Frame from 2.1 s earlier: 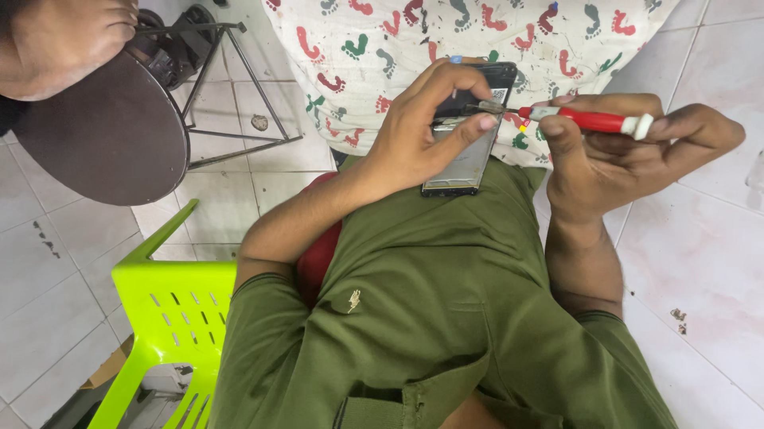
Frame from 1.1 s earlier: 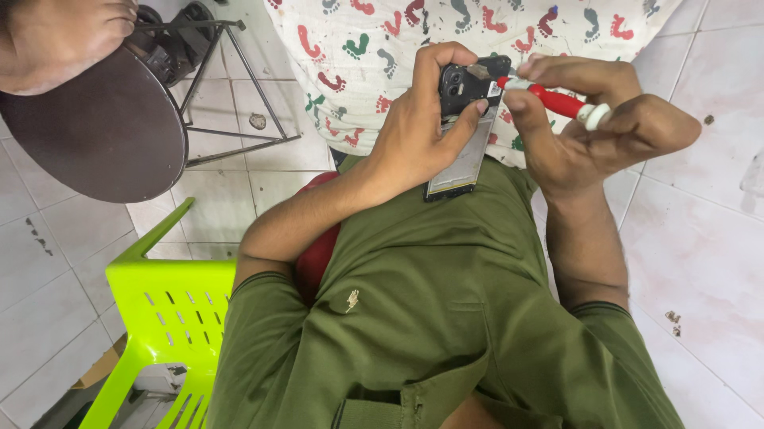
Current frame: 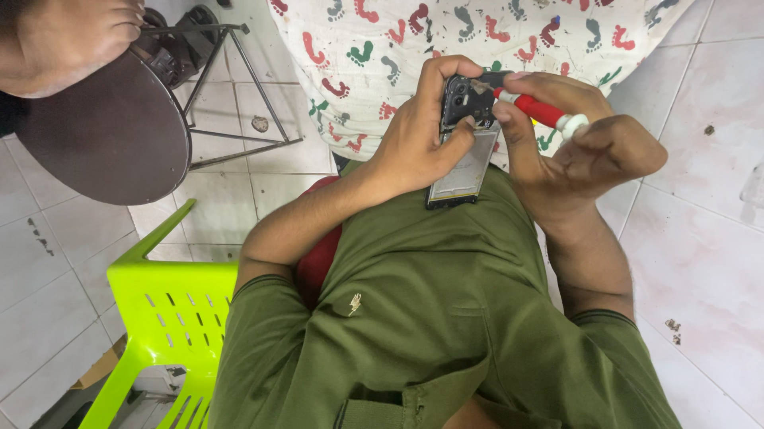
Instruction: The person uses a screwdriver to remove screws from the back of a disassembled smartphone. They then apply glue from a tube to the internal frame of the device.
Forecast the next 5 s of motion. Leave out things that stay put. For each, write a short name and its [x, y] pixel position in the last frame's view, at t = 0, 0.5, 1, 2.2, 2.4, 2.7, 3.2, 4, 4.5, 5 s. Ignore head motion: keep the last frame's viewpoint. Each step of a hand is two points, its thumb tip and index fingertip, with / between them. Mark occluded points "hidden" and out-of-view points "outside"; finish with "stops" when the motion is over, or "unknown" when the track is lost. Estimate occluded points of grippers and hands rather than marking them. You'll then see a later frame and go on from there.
red and white screwdriver: [532, 107] [592, 107] [584, 132] [566, 160] [563, 152] [559, 144] [524, 144] [489, 136] [490, 131] [484, 138]
left hand: [466, 125]/[468, 67] [483, 126]/[484, 96] [487, 135]/[490, 121] [476, 115]/[476, 113] [478, 114]/[478, 113] [450, 124]/[492, 78] [455, 134]/[469, 41] [461, 130]/[468, 39] [460, 139]/[471, 37] [462, 133]/[474, 30]
right hand: [502, 106]/[587, 129] [596, 109]/[683, 103] [567, 126]/[660, 135] [539, 160]/[600, 167] [538, 149]/[592, 139] [536, 142]/[614, 136] [498, 145]/[568, 126] [466, 139]/[536, 147] [477, 144]/[538, 147] [459, 140]/[525, 151]

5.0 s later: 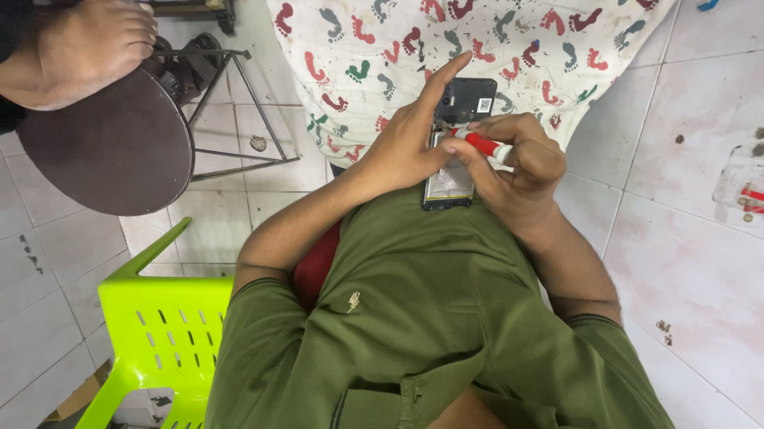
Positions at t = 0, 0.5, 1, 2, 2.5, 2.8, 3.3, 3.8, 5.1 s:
red and white screwdriver: [475, 141] [562, 119] [554, 135] [555, 134] [562, 138] [560, 141] [562, 134] [558, 130] [534, 120]
left hand: [455, 141]/[464, 50] [475, 136]/[478, 114] [473, 134]/[470, 124] [470, 130]/[470, 122] [471, 132]/[468, 126] [476, 135]/[471, 127] [472, 129]/[469, 125] [472, 135]/[486, 88] [471, 123]/[475, 74]
right hand: [453, 145]/[511, 150] [553, 117]/[623, 118] [542, 137]/[612, 138] [547, 135]/[620, 137] [556, 139]/[630, 138] [544, 137]/[627, 142] [555, 135]/[630, 134] [544, 129]/[622, 142] [501, 111]/[581, 128]

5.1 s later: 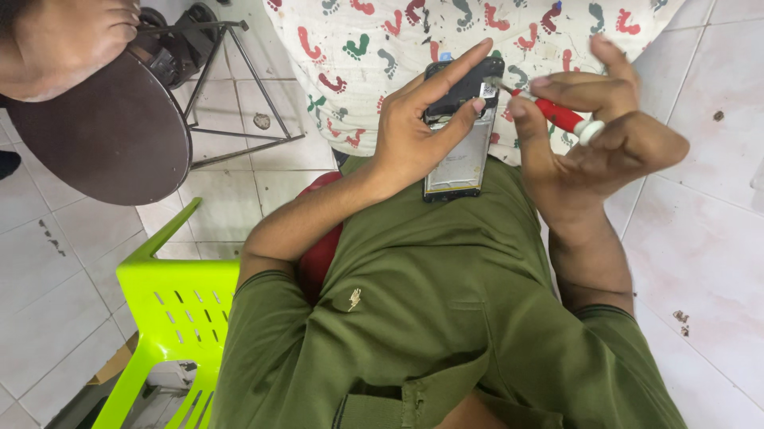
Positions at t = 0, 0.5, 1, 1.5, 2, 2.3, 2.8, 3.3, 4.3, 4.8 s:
red and white screwdriver: [549, 111] [547, 116] [539, 113] [543, 116] [593, 104] [583, 117] [576, 124] [574, 123] [587, 130] [583, 126]
left hand: [478, 106]/[481, 49] [483, 109]/[487, 43] [485, 105]/[488, 41] [483, 108]/[489, 47] [488, 121]/[493, 99] [490, 121]/[491, 99] [483, 127]/[485, 112] [484, 127]/[479, 114] stops
right hand: [510, 98]/[606, 123] [516, 100]/[604, 127] [515, 104]/[591, 132] [516, 110]/[579, 128] [582, 111]/[676, 98] [577, 118]/[661, 110] [567, 126]/[643, 123] [568, 123]/[649, 118] [582, 131]/[668, 128] [575, 132]/[658, 132]

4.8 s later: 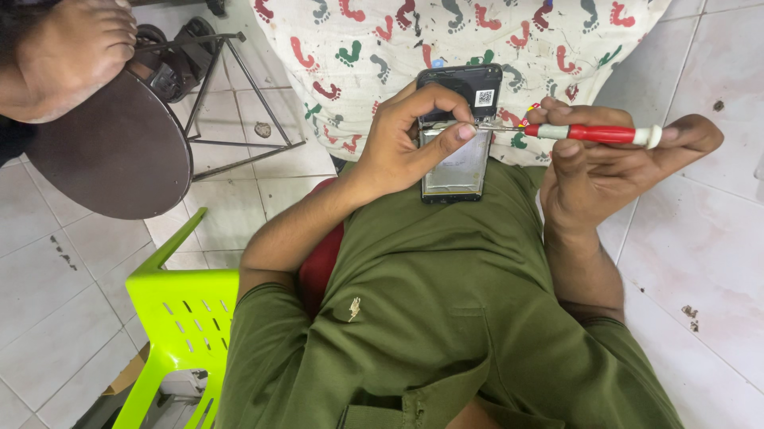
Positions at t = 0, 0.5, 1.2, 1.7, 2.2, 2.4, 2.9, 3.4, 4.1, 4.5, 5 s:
red and white screwdriver: [571, 132] [577, 141] [576, 115] [543, 112] [522, 126] [524, 128] [515, 138] [513, 138] [538, 116] [567, 107] [574, 125]
left hand: [469, 132]/[464, 121] [474, 132]/[469, 122] [478, 129]/[477, 110] [464, 120]/[449, 60] [462, 119]/[451, 66] [462, 121]/[451, 67] [457, 124]/[453, 70] [459, 120]/[455, 68] [464, 117]/[462, 71] [466, 127]/[468, 113] [463, 130]/[465, 119]
right hand: [562, 138]/[648, 135] [571, 145]/[661, 147] [565, 116]/[670, 107] [508, 111]/[542, 96] [494, 122]/[586, 137] [493, 133]/[575, 146] [492, 136]/[568, 157] [485, 138]/[539, 141] [506, 124]/[594, 129] [560, 114]/[657, 98] [569, 131]/[668, 122]

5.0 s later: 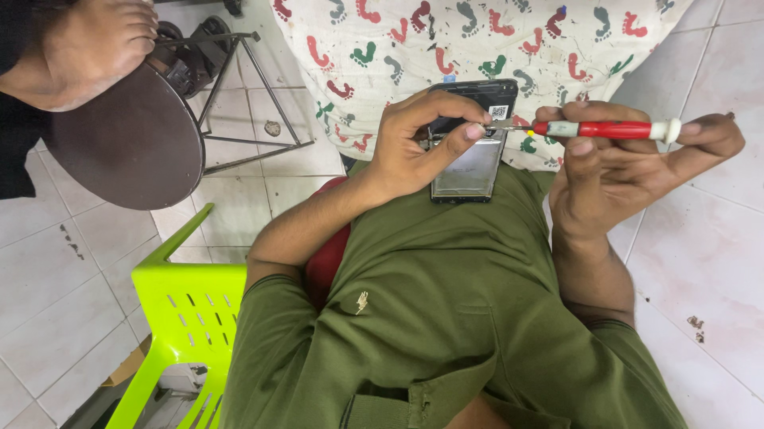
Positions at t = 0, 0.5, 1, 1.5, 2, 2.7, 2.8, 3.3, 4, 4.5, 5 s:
red and white screwdriver: [585, 129] [578, 129] [582, 136] [581, 132] [593, 129] [575, 114] [576, 110] [565, 119] [560, 115] [561, 119] [592, 109]
left hand: [476, 130]/[479, 120] [477, 129]/[480, 116] [473, 126]/[470, 119] [476, 122]/[472, 115] [488, 131]/[482, 73] [481, 119]/[472, 58] [480, 119]/[471, 58] [481, 117]/[474, 46] [476, 118]/[445, 48] [475, 117]/[449, 55] [487, 129]/[487, 103]
right hand: [580, 134]/[677, 128] [566, 135]/[662, 125] [575, 139]/[665, 143] [568, 135]/[661, 138] [581, 128]/[689, 140] [545, 110]/[638, 132] [532, 109]/[644, 132] [522, 115]/[624, 152] [534, 112]/[627, 128] [529, 116]/[619, 143] [588, 116]/[682, 102]

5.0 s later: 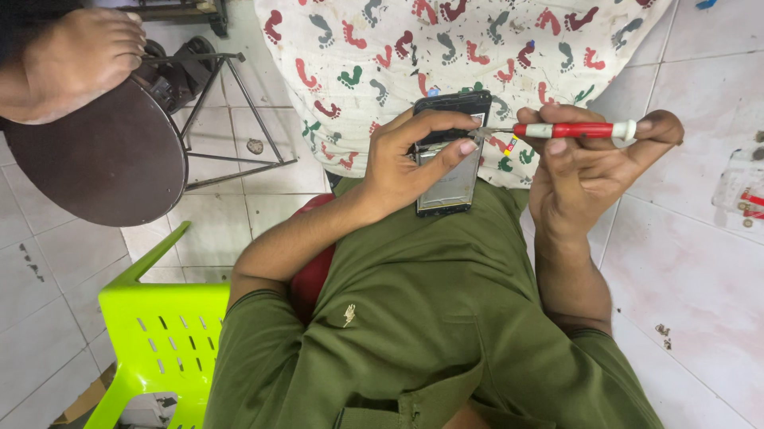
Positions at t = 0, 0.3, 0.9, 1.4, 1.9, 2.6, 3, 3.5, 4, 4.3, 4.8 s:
red and white screwdriver: [559, 130] [545, 149] [554, 161] [548, 150] [559, 146] [555, 136] [548, 128] [549, 127] [548, 131] [541, 131] [548, 124]
left hand: [469, 146]/[469, 123] [458, 135]/[459, 126] [457, 136]/[459, 131] [457, 134]/[458, 129] [459, 140]/[468, 96] [460, 143]/[464, 91] [460, 137]/[461, 82] [461, 142]/[461, 84] [459, 142]/[458, 88] [459, 141]/[459, 87] [462, 143]/[464, 118]
right hand: [556, 136]/[633, 126] [541, 149]/[611, 156] [543, 164]/[619, 170] [534, 155]/[604, 144] [543, 143]/[610, 147] [529, 130]/[610, 159] [522, 128]/[602, 144] [514, 130]/[601, 144] [516, 122]/[598, 150] [502, 125]/[590, 146] [546, 128]/[610, 121]

